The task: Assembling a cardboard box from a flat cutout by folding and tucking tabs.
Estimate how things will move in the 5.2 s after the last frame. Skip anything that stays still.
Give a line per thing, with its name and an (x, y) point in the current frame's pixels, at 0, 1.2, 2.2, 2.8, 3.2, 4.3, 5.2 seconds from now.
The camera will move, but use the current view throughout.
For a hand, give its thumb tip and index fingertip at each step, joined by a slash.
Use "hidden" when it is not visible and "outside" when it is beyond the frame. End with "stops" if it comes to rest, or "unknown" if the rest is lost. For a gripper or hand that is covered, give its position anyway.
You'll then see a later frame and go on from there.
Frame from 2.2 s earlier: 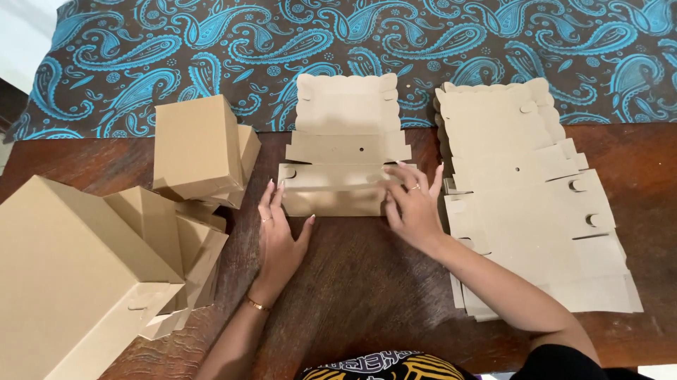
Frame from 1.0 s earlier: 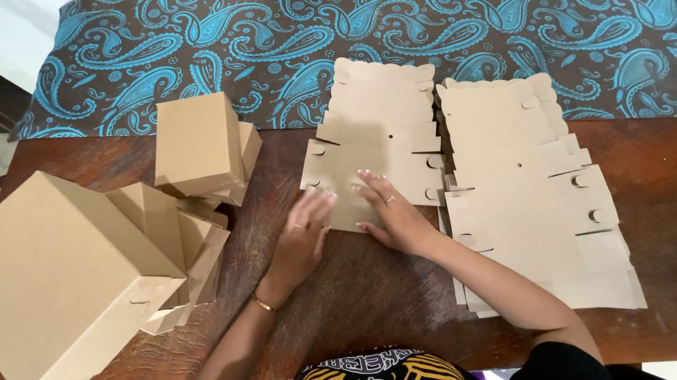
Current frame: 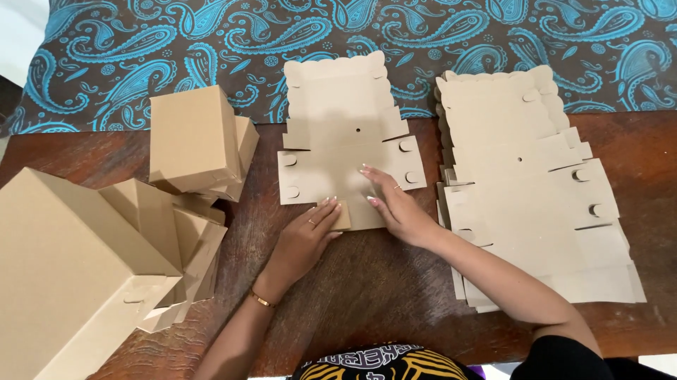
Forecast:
scalloped cardboard box cutout: (347, 142) (342, 150) (342, 146) (341, 146) (353, 139) (331, 152) (329, 167)
left hand: (338, 233)/(342, 206) (333, 234)/(335, 211) (328, 219)/(319, 214) (323, 220)/(289, 182) (344, 233)/(340, 199) (319, 209)/(311, 186) (339, 246)/(311, 184)
right hand: (370, 199)/(361, 173) (355, 236)/(355, 215) (376, 196)/(373, 186) (376, 192)/(385, 151) (367, 211)/(365, 177) (363, 208)/(361, 197) (359, 250)/(352, 185)

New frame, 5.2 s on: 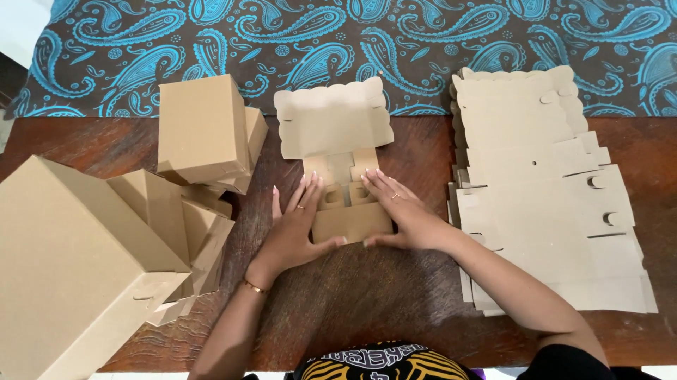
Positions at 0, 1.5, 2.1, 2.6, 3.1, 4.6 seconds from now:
scalloped cardboard box cutout: (341, 164) (352, 174) stops
left hand: (348, 245)/(321, 180) (337, 254)/(333, 196) (332, 211)/(318, 225) (343, 218)/(324, 199) (348, 239)/(326, 184) (339, 224)/(320, 187)
right hand: (369, 250)/(363, 183) (381, 237)/(377, 206) (381, 189)/(391, 194) (375, 211)/(390, 204) (375, 210)/(378, 198) (369, 238)/(369, 172)

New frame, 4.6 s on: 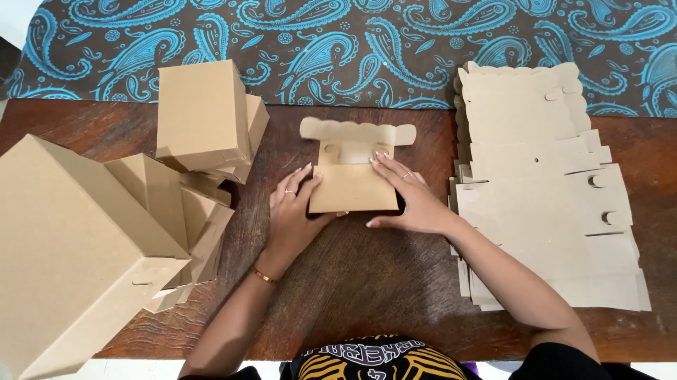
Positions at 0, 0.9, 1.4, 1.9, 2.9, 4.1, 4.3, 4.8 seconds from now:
scalloped cardboard box cutout: (354, 169) (360, 197) (362, 196) (356, 169) (350, 178) (351, 181) (351, 179) (365, 116)
left hand: (340, 215)/(321, 178) (352, 241)/(320, 164) (345, 217)/(322, 185) (328, 195)/(317, 187) (334, 204)/(310, 154) (319, 207)/(336, 179) (317, 208)/(334, 176) (327, 74)/(289, 35)
right hand: (369, 230)/(371, 164) (378, 226)/(379, 195) (390, 236)/(375, 159) (379, 195)/(392, 170) (374, 207)/(377, 156) (389, 202)/(370, 176) (390, 205)/(370, 178) (431, 66)/(433, 27)

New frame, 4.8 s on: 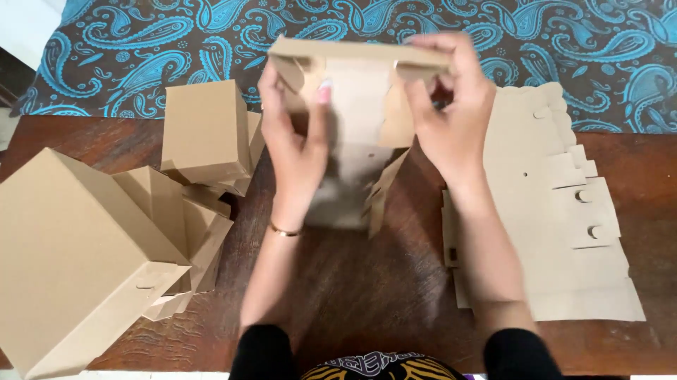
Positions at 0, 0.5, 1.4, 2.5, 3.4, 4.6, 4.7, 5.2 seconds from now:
scalloped cardboard box cutout: (358, 127) (364, 86) (339, 146) (353, 159) (361, 167) (340, 150) (332, 145) (339, 155)
left hand: (322, 89)/(288, 54) (311, 88)/(264, 36) (329, 106)/(311, 84) (312, 96)/(315, 83) (372, 109)/(364, 82) (388, 120)/(391, 93) (385, 118)/(388, 90) (385, 119)/(395, 91)
right hand: (417, 82)/(417, 48) (399, 82)/(458, 24) (364, 107)/(335, 77) (392, 107)/(400, 114) (413, 90)/(419, 110) (404, 98)/(411, 122) (404, 96)/(406, 119) (400, 106)/(395, 50)

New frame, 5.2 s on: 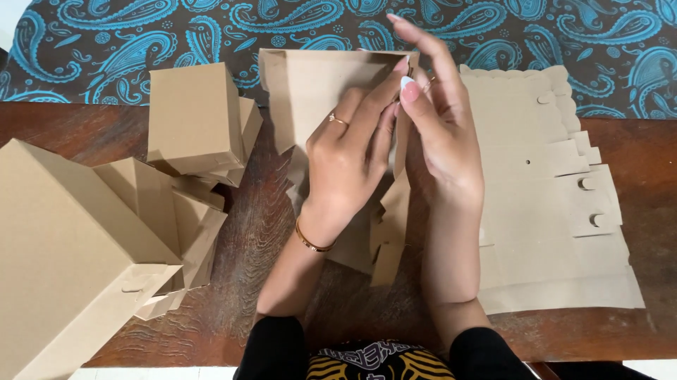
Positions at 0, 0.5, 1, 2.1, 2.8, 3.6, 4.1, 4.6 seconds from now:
scalloped cardboard box cutout: (338, 142) (387, 117) (402, 128) (366, 125) (378, 136) (380, 143) (383, 145) (385, 151)
left hand: (389, 103)/(400, 70) (360, 95)/(365, 85) (347, 115)/(319, 46) (353, 87)/(316, 45) (399, 116)/(374, 59) (364, 88)/(364, 79) (376, 98)/(374, 83) (383, 99)/(383, 77)
right hand: (406, 87)/(399, 24) (461, 59)/(464, 19) (509, 64)/(494, 19) (510, 42)/(495, 52) (421, 72)/(415, 69) (409, 73)/(411, 53) (398, 86)/(408, 60) (409, 84)/(417, 64)

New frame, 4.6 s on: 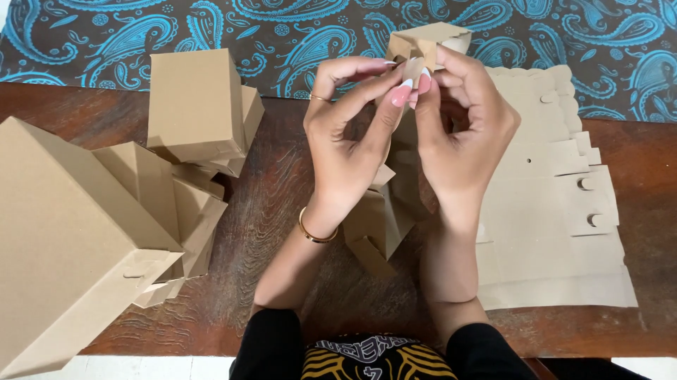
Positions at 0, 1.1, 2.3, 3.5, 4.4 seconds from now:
scalloped cardboard box cutout: (397, 142) (396, 138) (395, 112) (346, 77) (375, 95)
left hand: (399, 90)/(399, 66) (407, 89)/(385, 38) (393, 82)/(339, 9) (223, 38)/(252, 14) (342, 83)/(344, 76)
right hand: (424, 74)/(434, 54) (426, 85)/(432, 61) (437, 92)/(441, 48) (410, 127)/(435, 81) (410, 147)/(413, 82)

